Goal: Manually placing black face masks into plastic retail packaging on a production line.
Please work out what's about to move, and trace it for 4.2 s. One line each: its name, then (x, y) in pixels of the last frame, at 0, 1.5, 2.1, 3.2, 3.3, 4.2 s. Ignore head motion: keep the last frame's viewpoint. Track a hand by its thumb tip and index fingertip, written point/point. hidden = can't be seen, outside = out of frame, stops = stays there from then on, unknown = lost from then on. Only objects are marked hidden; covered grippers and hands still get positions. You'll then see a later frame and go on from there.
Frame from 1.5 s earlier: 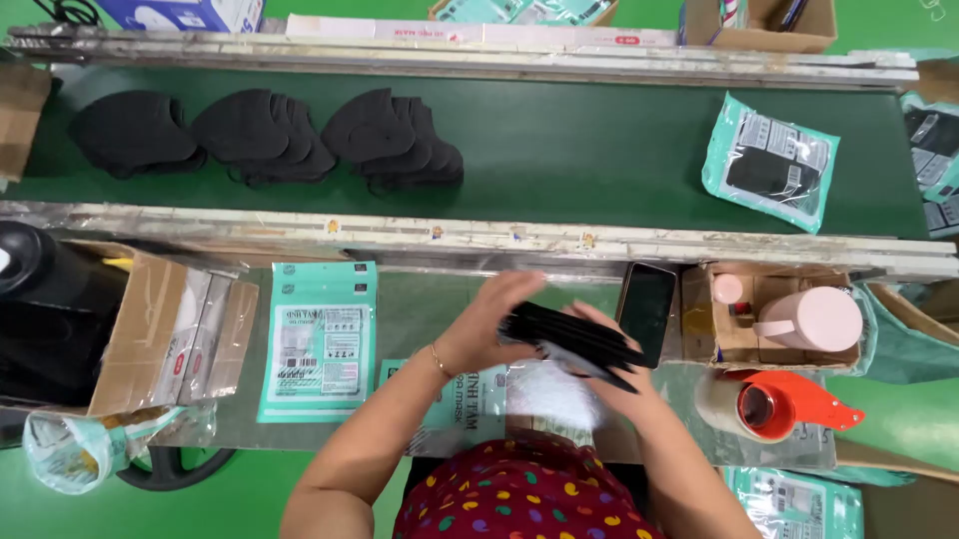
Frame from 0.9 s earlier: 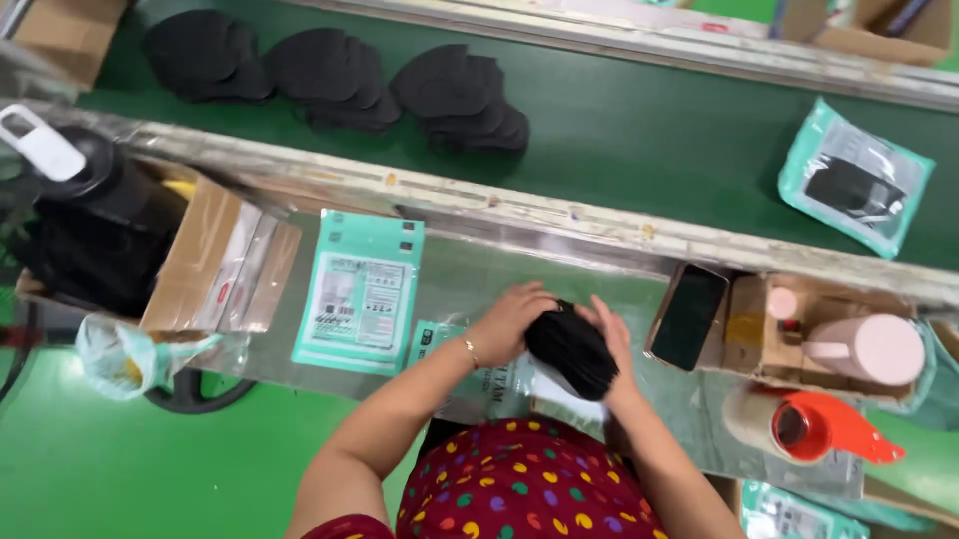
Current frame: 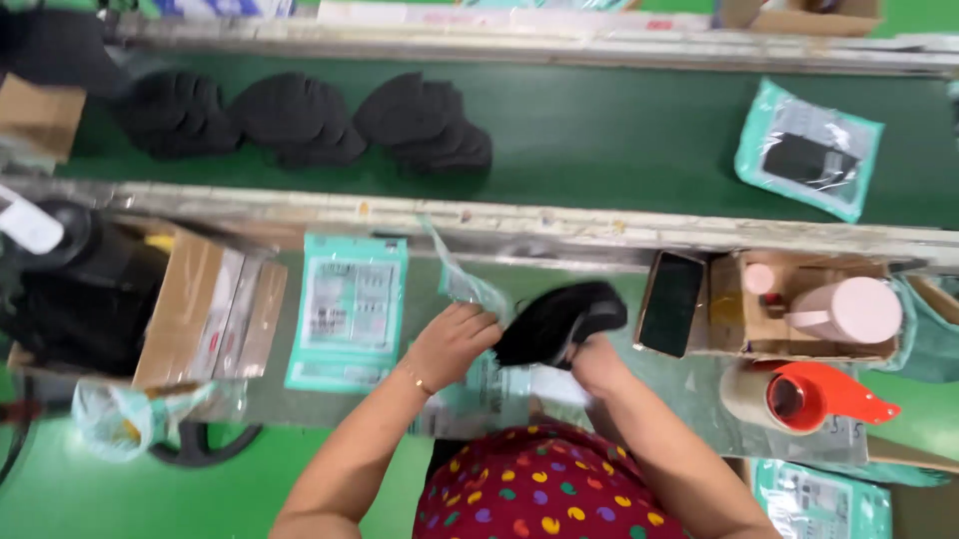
stack of black face masks: (557, 322) (542, 384) (543, 379) (860, 135) stops
stack of black face masks: (424, 124) (424, 124) (424, 124) (648, 282) (648, 321) (559, 334)
teal plastic mask pouch: (468, 292) (532, 377) (549, 375) (860, 120) stops
left hand: (480, 346)/(495, 332) (583, 337)/(572, 333) (564, 342)/(561, 332) (608, 288)/(651, 275) (586, 328)/(624, 290) (539, 377)/(539, 286)
right hand: (556, 349)/(549, 339) (535, 385)/(535, 377) (565, 344)/(562, 336) (650, 309)/(684, 273) (619, 328)/(630, 290) (559, 371)/(561, 326)

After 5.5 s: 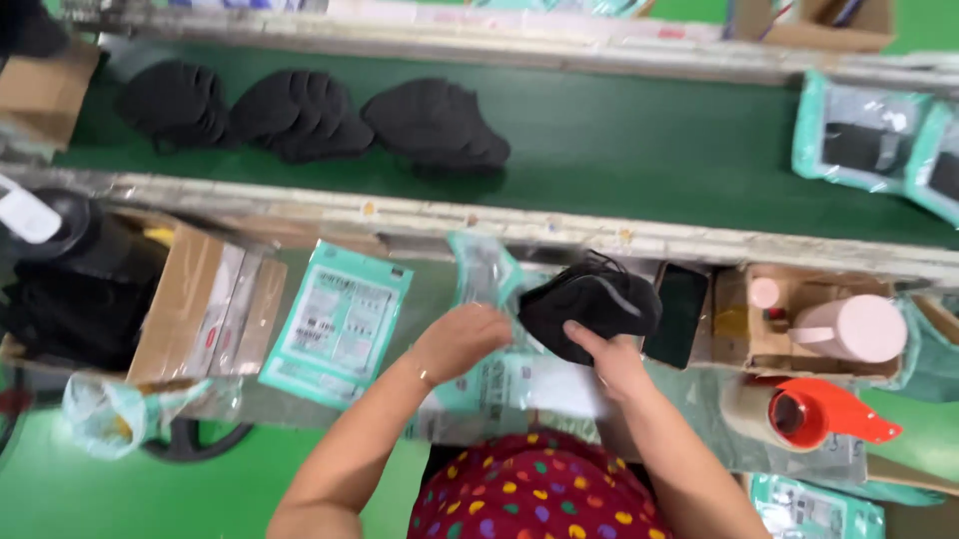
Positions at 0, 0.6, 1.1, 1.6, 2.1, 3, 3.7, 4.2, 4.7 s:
stack of black face masks: (589, 310) (556, 331) (526, 377) (540, 364) (551, 356) (845, 163) stops
stack of black face masks: (435, 126) (435, 126) (435, 126) (435, 126) (435, 126) (676, 334) (554, 370) (578, 331) (593, 316)
teal plastic mask pouch: (487, 292) (504, 348) (535, 372) (547, 361) (562, 347) (843, 150) stops
teal plastic mask pouch: (339, 325) (339, 325) (339, 325) (339, 325) (339, 325) (339, 325) (339, 325) (338, 323) (480, 316)
left hand: (501, 344)/(507, 338) (515, 300)/(512, 300) (557, 339)/(555, 333) (559, 331)/(551, 325) (570, 338)/(553, 322) (609, 330)/(654, 309) (499, 346)/(527, 325) (367, 268)/(358, 267) (505, 355)/(517, 350)
right hand: (562, 334)/(562, 319) (555, 361)/(550, 358) (567, 352)/(568, 335) (574, 353)/(578, 347) (593, 346)/(598, 339) (659, 329)/(682, 294) (565, 355)/(570, 320) (576, 344)/(570, 324) (573, 324)/(584, 304)

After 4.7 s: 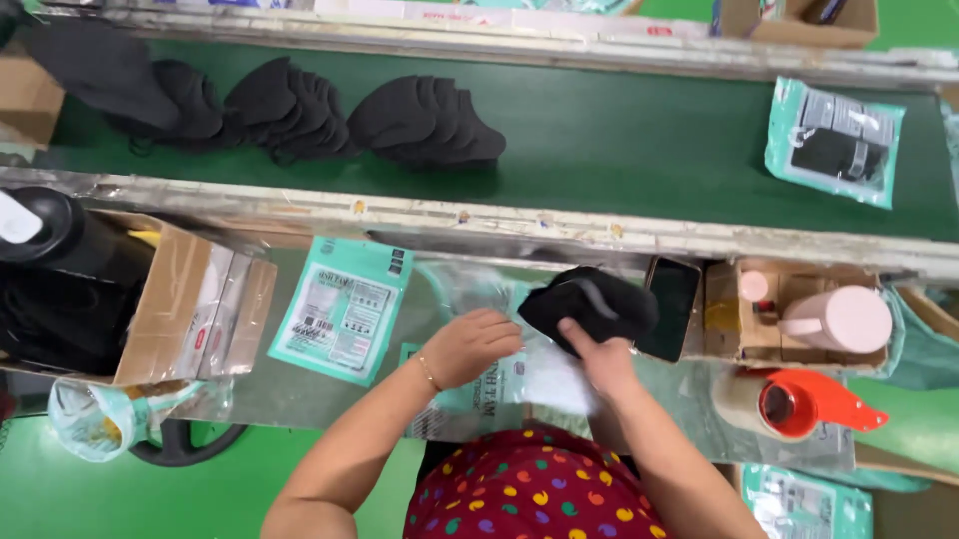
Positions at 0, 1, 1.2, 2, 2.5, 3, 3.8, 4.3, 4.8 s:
stack of black face masks: (589, 310) (512, 374) (513, 382) (516, 369) (866, 157) stops
stack of black face masks: (426, 121) (426, 121) (426, 121) (426, 121) (421, 120) (569, 330) (558, 349) (563, 329) (564, 347)
teal plastic mask pouch: (477, 311) (518, 368) (522, 375) (523, 365) (859, 144) stops
teal plastic mask pouch: (342, 308) (342, 308) (342, 308) (342, 308) (342, 308) (342, 308) (336, 310) (335, 320) (387, 284)
left hand: (502, 350)/(514, 345) (547, 340)/(542, 334) (543, 337)/(533, 332) (535, 328)/(526, 325) (469, 169)/(428, 106) (545, 359)/(549, 292) (375, 269)/(363, 251) (357, 283)/(344, 270) (416, 297)/(415, 292)
right hand: (569, 319)/(580, 298) (553, 354)/(548, 311) (545, 344)/(542, 334) (548, 341)/(556, 339) (633, 310)/(622, 299) (575, 348)/(584, 298) (565, 359)/(556, 332) (573, 355)/(569, 334) (561, 367)/(564, 332)

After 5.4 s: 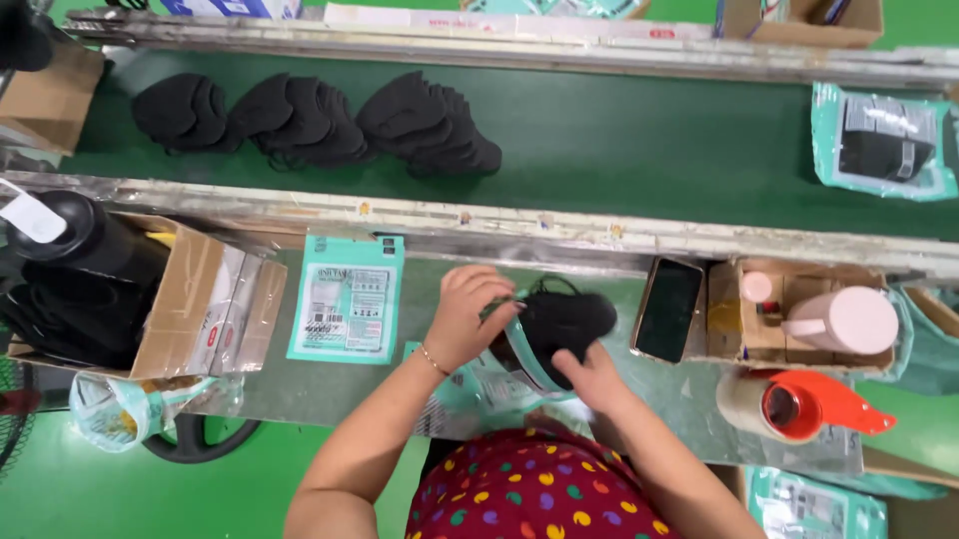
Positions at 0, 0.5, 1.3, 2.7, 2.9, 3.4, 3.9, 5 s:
stack of black face masks: (557, 329) (497, 355) (522, 360) (893, 186) stops
stack of black face masks: (427, 124) (427, 124) (427, 124) (552, 360) (573, 334) (567, 342) (558, 325) (517, 372)
teal plastic mask pouch: (494, 359) (510, 347) (529, 355) (864, 191) stops
teal plastic mask pouch: (346, 296) (346, 296) (346, 296) (346, 296) (346, 296) (335, 309) (474, 308) (532, 363)
left hand: (515, 309)/(508, 296) (508, 285)/(496, 291) (534, 327)/(523, 320) (525, 340)/(537, 305) (421, 273)/(420, 262) (354, 275)/(342, 268) (472, 342)/(486, 333) (529, 339)/(519, 328)
right hand: (556, 351)/(551, 332) (546, 364)/(544, 347) (558, 350)/(567, 348) (558, 345)/(559, 318) (569, 349)/(566, 331) (573, 356)/(572, 334) (544, 354)/(542, 340) (545, 364)/(551, 338)

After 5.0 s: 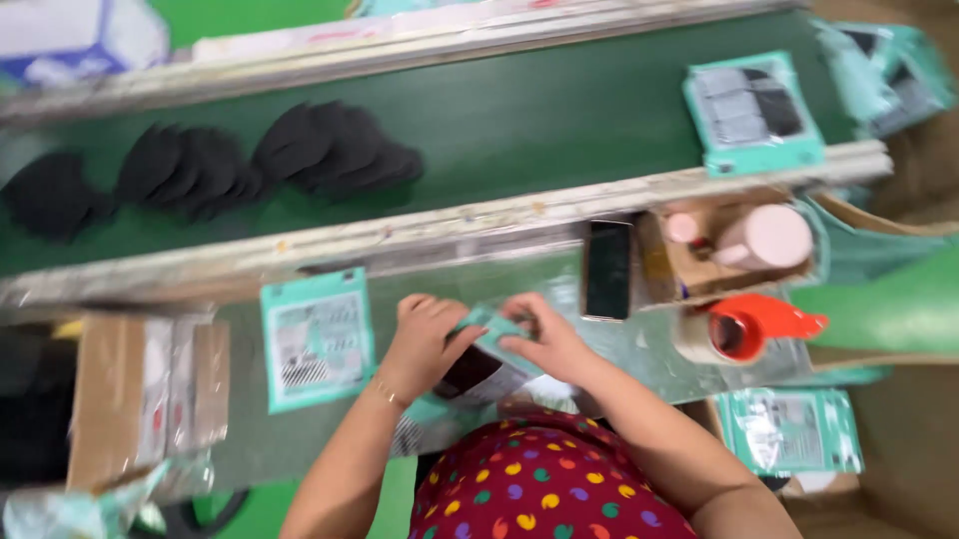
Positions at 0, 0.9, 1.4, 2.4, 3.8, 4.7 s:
stack of black face masks: (470, 368) (468, 335) (763, 72) stops
stack of black face masks: (336, 148) (336, 148) (341, 143) (535, 309) (532, 304) (491, 371)
teal plastic mask pouch: (482, 356) (486, 326) (742, 75) stops
teal plastic mask pouch: (318, 338) (318, 338) (318, 338) (318, 338) (458, 353) (478, 366)
left hand: (476, 333)/(465, 324) (448, 296)/(439, 289) (361, 175)/(355, 158) (388, 297)/(393, 291) (450, 300)/(450, 294) (512, 337)/(510, 334)
right hand: (501, 352)/(500, 326) (526, 322)/(526, 317) (552, 305)/(554, 279) (526, 339)/(516, 313) (508, 346)/(504, 332) (489, 373)/(490, 364)

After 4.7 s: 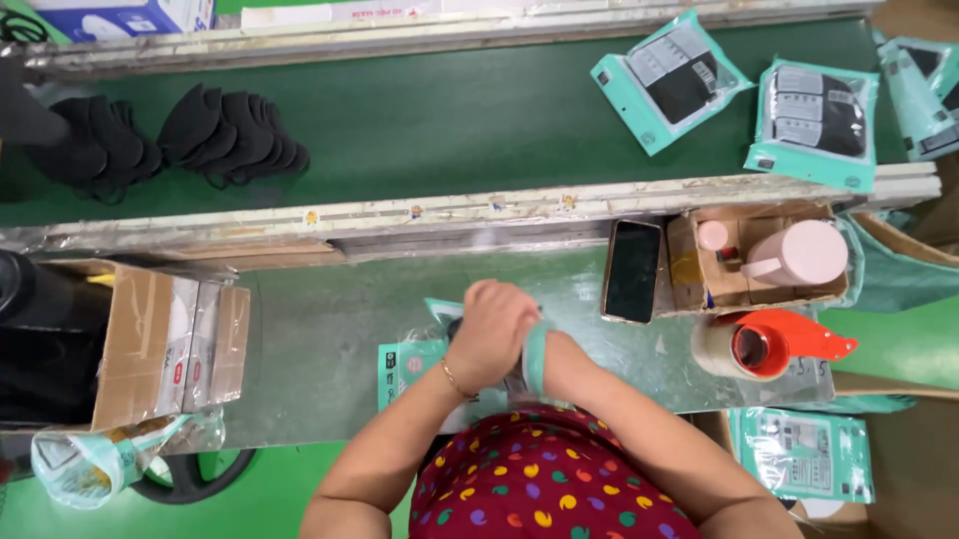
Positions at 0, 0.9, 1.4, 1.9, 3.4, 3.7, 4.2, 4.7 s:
stack of black face masks: (506, 359) (498, 337) (648, 198) (821, 38) (821, 38) (821, 38) hidden hidden
teal plastic mask pouch: (494, 352) (510, 331) (798, 38) (798, 38) (798, 38) (798, 38) hidden hidden
bundle of empty teal pouches: (800, 455) (800, 455) (800, 455) (800, 455) outside (624, 343) (342, 319) (260, 356)
left hand: (535, 325)/(533, 322) (512, 309)/(507, 302) (555, 340)/(558, 306) (570, 359)/(570, 321) (601, 369)/(605, 325) (584, 390)/(597, 334) (343, 369)/(344, 331) (235, 373)/(238, 348)
right hand: (505, 360)/(507, 351) (543, 326)/(554, 322) (940, 355)/(934, 334) (780, 489)/(769, 487) outside (702, 382)/(729, 350) (410, 306)/(407, 294) (479, 414)/(477, 408)

